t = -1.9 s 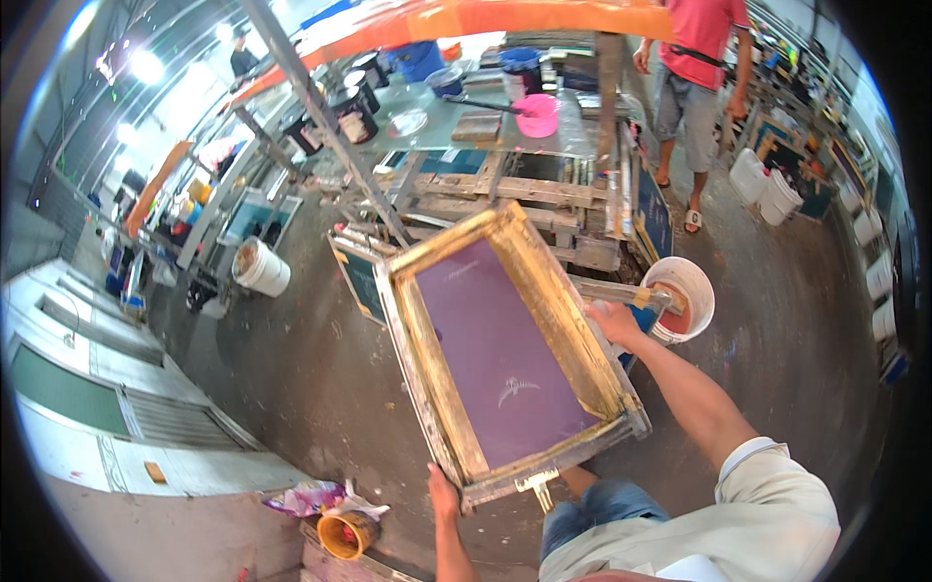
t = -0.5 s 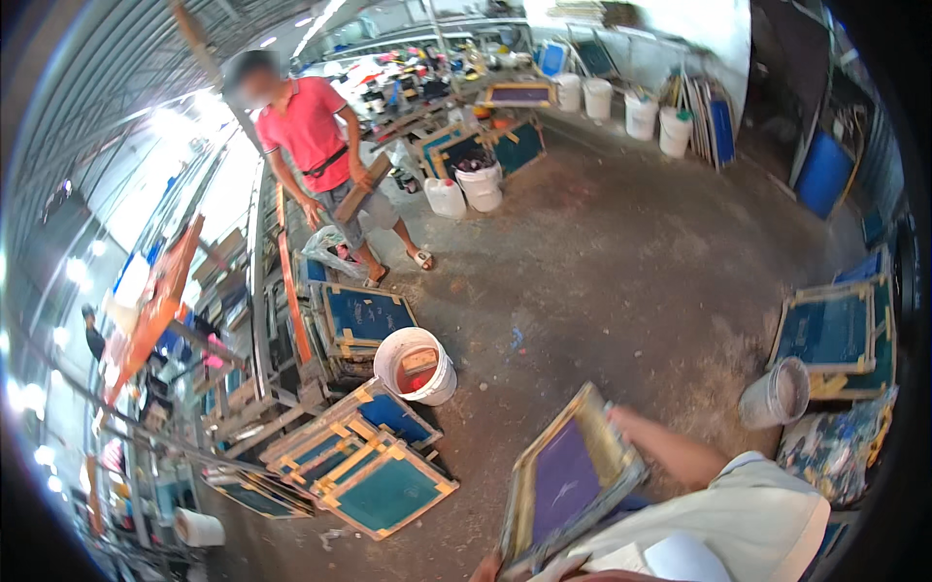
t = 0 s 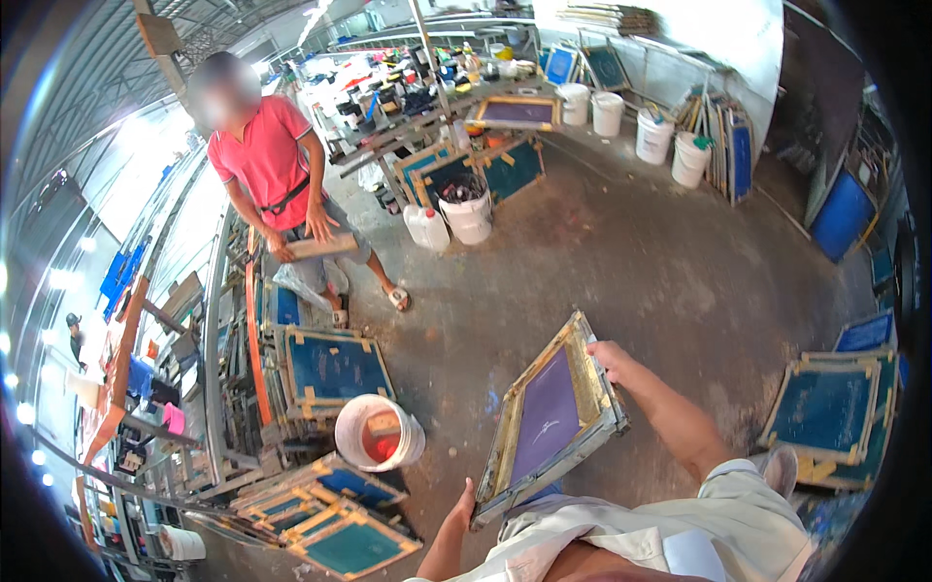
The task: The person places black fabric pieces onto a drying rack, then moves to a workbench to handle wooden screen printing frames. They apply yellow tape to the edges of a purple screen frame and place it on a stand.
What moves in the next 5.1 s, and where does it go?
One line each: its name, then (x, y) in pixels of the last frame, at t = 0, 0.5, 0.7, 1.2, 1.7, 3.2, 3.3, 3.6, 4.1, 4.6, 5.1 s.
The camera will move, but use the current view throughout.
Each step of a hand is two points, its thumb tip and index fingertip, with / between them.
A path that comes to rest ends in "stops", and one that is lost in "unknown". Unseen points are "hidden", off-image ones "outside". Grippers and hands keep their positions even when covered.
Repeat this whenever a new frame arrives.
purple mesh screen printing frame: (549, 419) (485, 246) (459, 207) (427, 177) (428, 200) (425, 183) stops
dark navy cloth: hidden (411, 104) (411, 104) (411, 104) (411, 104) (396, 184) (395, 185) (382, 178) (381, 182) (430, 171) hidden
left hand: (465, 477)/(496, 499) (429, 318)/(458, 333) (417, 272)/(435, 285) (414, 220)/(423, 235) (427, 226)/(435, 246) (423, 212)/(425, 222) (423, 212)/(425, 222) (425, 214)/(428, 222) (420, 209)/(422, 219) (420, 217)/(418, 224) (414, 217)/(417, 229)
right hand: (579, 352)/(574, 357) (513, 193)/(511, 199) (491, 165)/(491, 170) (466, 150)/(466, 153) (416, 117)/(416, 106) (399, 191)/(386, 187) (398, 191)/(386, 189) (382, 184)/(373, 183) (376, 184)/(367, 184) (429, 162)/(417, 165) (407, 94)/(398, 89)

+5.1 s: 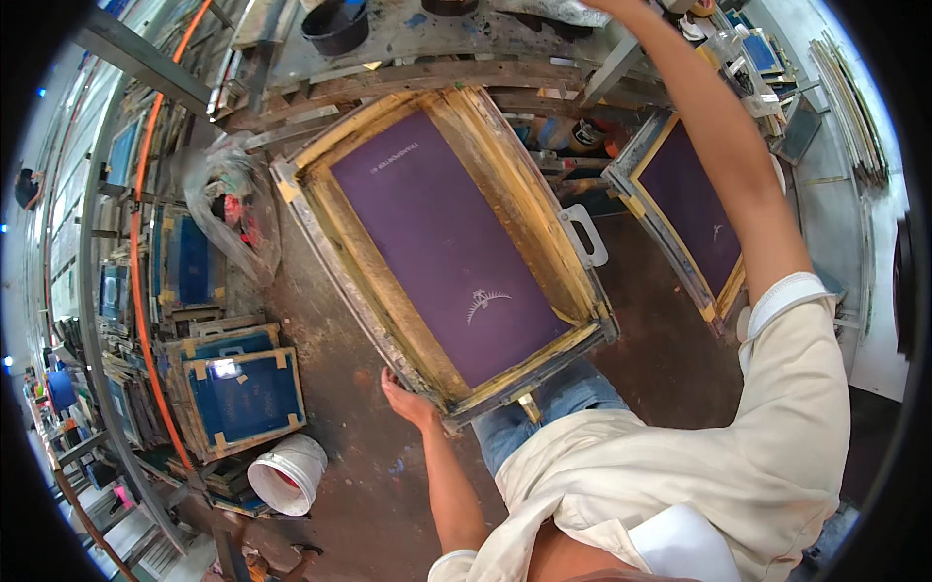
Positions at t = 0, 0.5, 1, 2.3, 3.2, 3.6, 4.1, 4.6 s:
purple mesh screen printing frame: (444, 247) (442, 259) (465, 257) (473, 253) (459, 249) (460, 247) (455, 254) (453, 257)
long yellow tape strip: hidden (501, 236) (513, 239) (529, 266) (427, 85) (401, 76) (345, 218) (332, 246)
long yellow tape strip: hidden (383, 297) (416, 292) (423, 288) (402, 280) (400, 281) (403, 302) (398, 311)
short yellow tape strip: hidden (518, 381) (546, 356) (538, 360) stops
left hand: (384, 383)/(385, 368) (382, 384)/(388, 386) (494, 352)/(485, 338) (523, 277)/(517, 276) (321, 47)/(311, 56) (262, 84)/(252, 94) (254, 359)/(261, 353) (294, 402)/(304, 399)
right hand: outside (562, 222)/(564, 220) (558, 214)/(563, 212) (554, 215)/(560, 213) (552, 222)/(558, 217) (553, 222)/(559, 217) (552, 220)/(558, 216) (545, 215)/(552, 212)

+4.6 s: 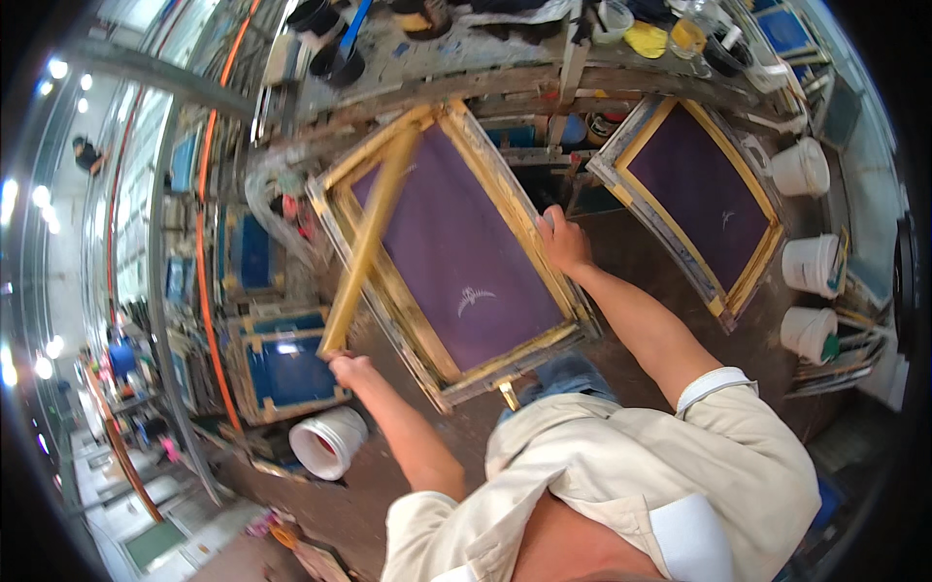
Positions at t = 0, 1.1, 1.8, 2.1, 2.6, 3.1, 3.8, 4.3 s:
purple mesh screen printing frame: (454, 250) (426, 253) stops
long yellow tape strip: (371, 233) (502, 448) (605, 239) hidden hidden hidden hidden hidden
long yellow tape strip: (396, 291) (369, 270) stops
short yellow tape strip: (517, 354) (453, 358) stops
left hand: (326, 358)/(335, 357) (515, 451)/(513, 448) (584, 225)/(579, 226) (551, 204)/(551, 206) (582, 256)/(559, 237) (388, 405)/(386, 400) (347, 373)/(356, 359) (349, 371)/(360, 357)
right hand: (542, 216)/(552, 213) (601, 316)/(601, 320) (677, 336)/(673, 335) (681, 334)/(677, 337) (684, 360)/(681, 363) (558, 356)/(555, 350) (397, 361)/(393, 359) (395, 360)/(392, 359)

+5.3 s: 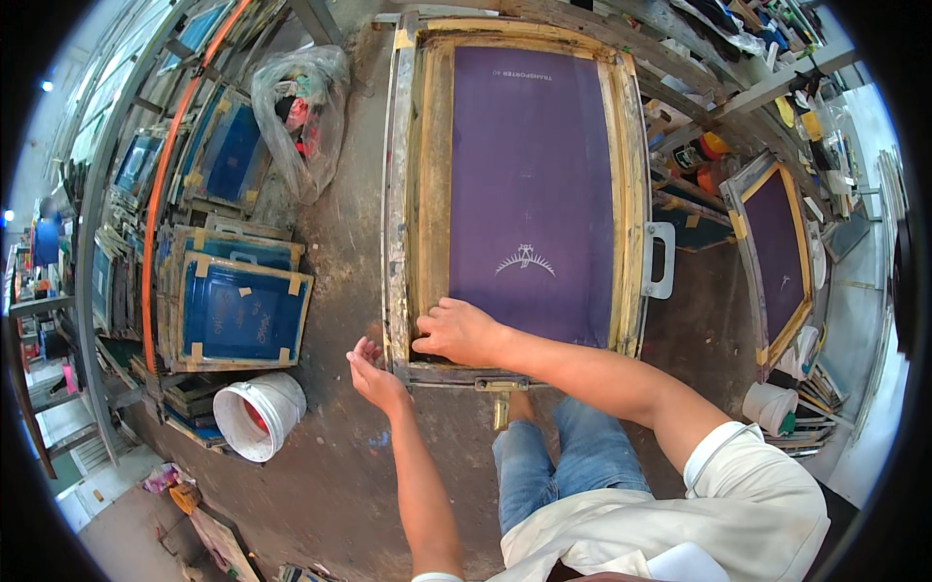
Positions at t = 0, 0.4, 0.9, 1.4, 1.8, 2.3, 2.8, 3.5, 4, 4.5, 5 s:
long yellow tape strip: (438, 189) (438, 189) (438, 189) (439, 196) (438, 205) (434, 251) (439, 262) (470, 177) (563, 17) (610, 80) (895, 333)
left hand: (347, 354)/(366, 338) (348, 354)/(366, 339) (349, 351)/(367, 337) (351, 351)/(367, 337) (353, 347)/(365, 335) (360, 338)/(375, 335) (363, 337)/(373, 333) (363, 338)/(368, 339) (362, 343)/(367, 345) (362, 340)/(368, 343) (354, 333)/(360, 335)
right hand: (435, 345)/(433, 347) (439, 344)/(438, 345) (415, 353)/(439, 341) (429, 346)/(440, 336) (447, 334)/(451, 334) (521, 322)/(525, 317) (452, 323)/(464, 317) (562, 170)/(571, 171) outside/(725, 15) (757, 183)/(759, 206) unknown

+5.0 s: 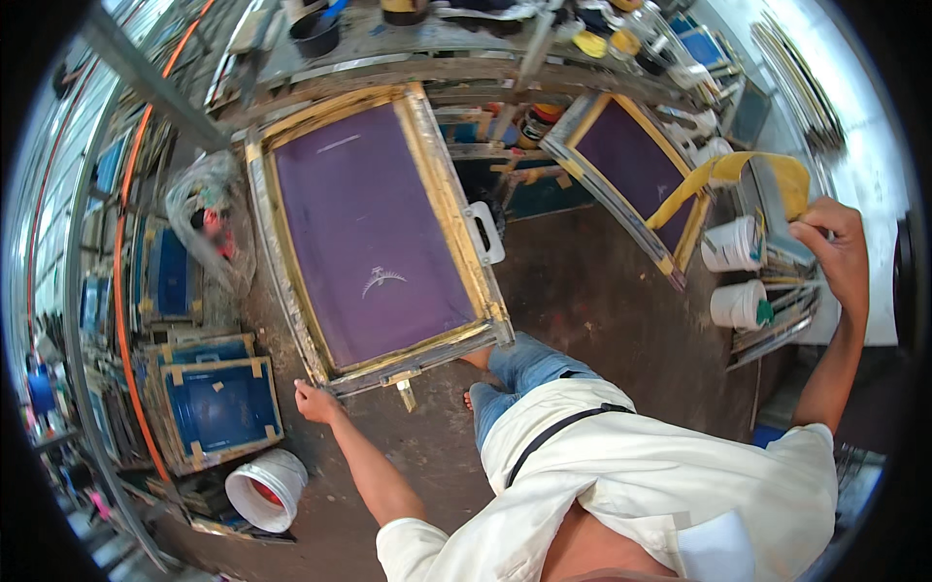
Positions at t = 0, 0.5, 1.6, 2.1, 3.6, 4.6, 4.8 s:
purple mesh screen printing frame: (371, 233) (371, 233) (372, 263) (371, 263) (385, 278) (376, 240) (377, 236)
long yellow tape strip: (728, 170) (651, 215) hidden hidden hidden hidden hidden
short yellow tape strip: (411, 352) (411, 352) (416, 360) (415, 363) (411, 363) (393, 365) (396, 361)
left hand: (296, 379)/(304, 381) (294, 382)/(302, 384) (297, 394)/(303, 391) (300, 396)/(307, 393) (302, 394)/(307, 389) (482, 331)/(478, 328) (474, 324)/(472, 325)
right hand: (793, 230)/(801, 232) (740, 228)/(753, 220) (484, 206)/(481, 198) (466, 198)/(468, 196) (475, 191)/(476, 190) (478, 197)/(479, 210) (476, 200)/(479, 211)

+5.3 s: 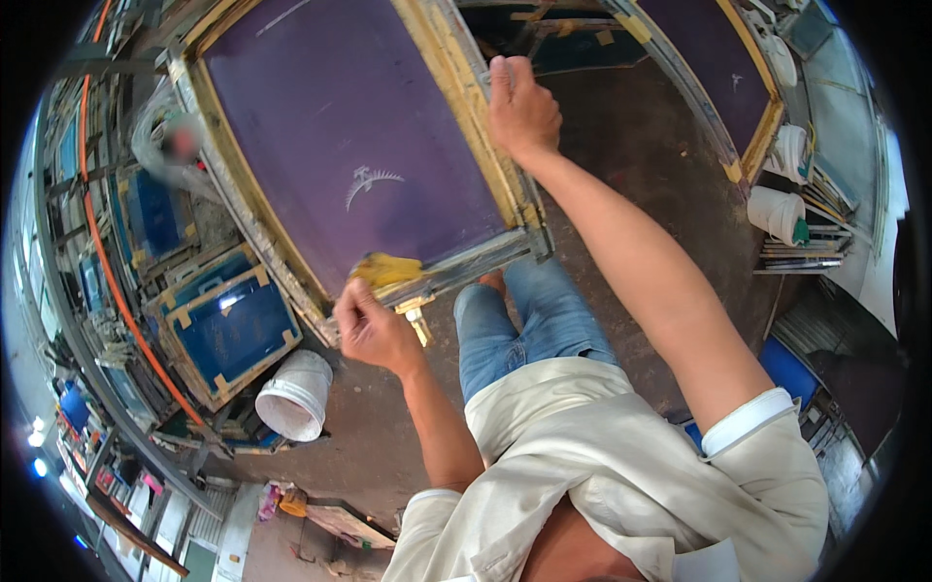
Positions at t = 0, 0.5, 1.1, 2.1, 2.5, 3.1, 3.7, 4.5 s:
purple mesh screen printing frame: (354, 134) (352, 151) (343, 115) stops
short yellow tape strip: (386, 271) (233, 499) (468, 568) (541, 11) (470, 70) (473, 119) stops
left hand: (344, 285)/(349, 281) outside outside outside (488, 63)/(481, 67) (513, 144)/(502, 144) (529, 150)/(496, 138) (537, 230)/(528, 235)
right hand: (496, 61)/(505, 67) (491, 60)/(504, 61) (564, 101)/(554, 114) (717, 254)/(708, 252) (733, 276)/(726, 276) (731, 281)/(726, 278) (733, 279)/(727, 276) (701, 246)/(696, 259)

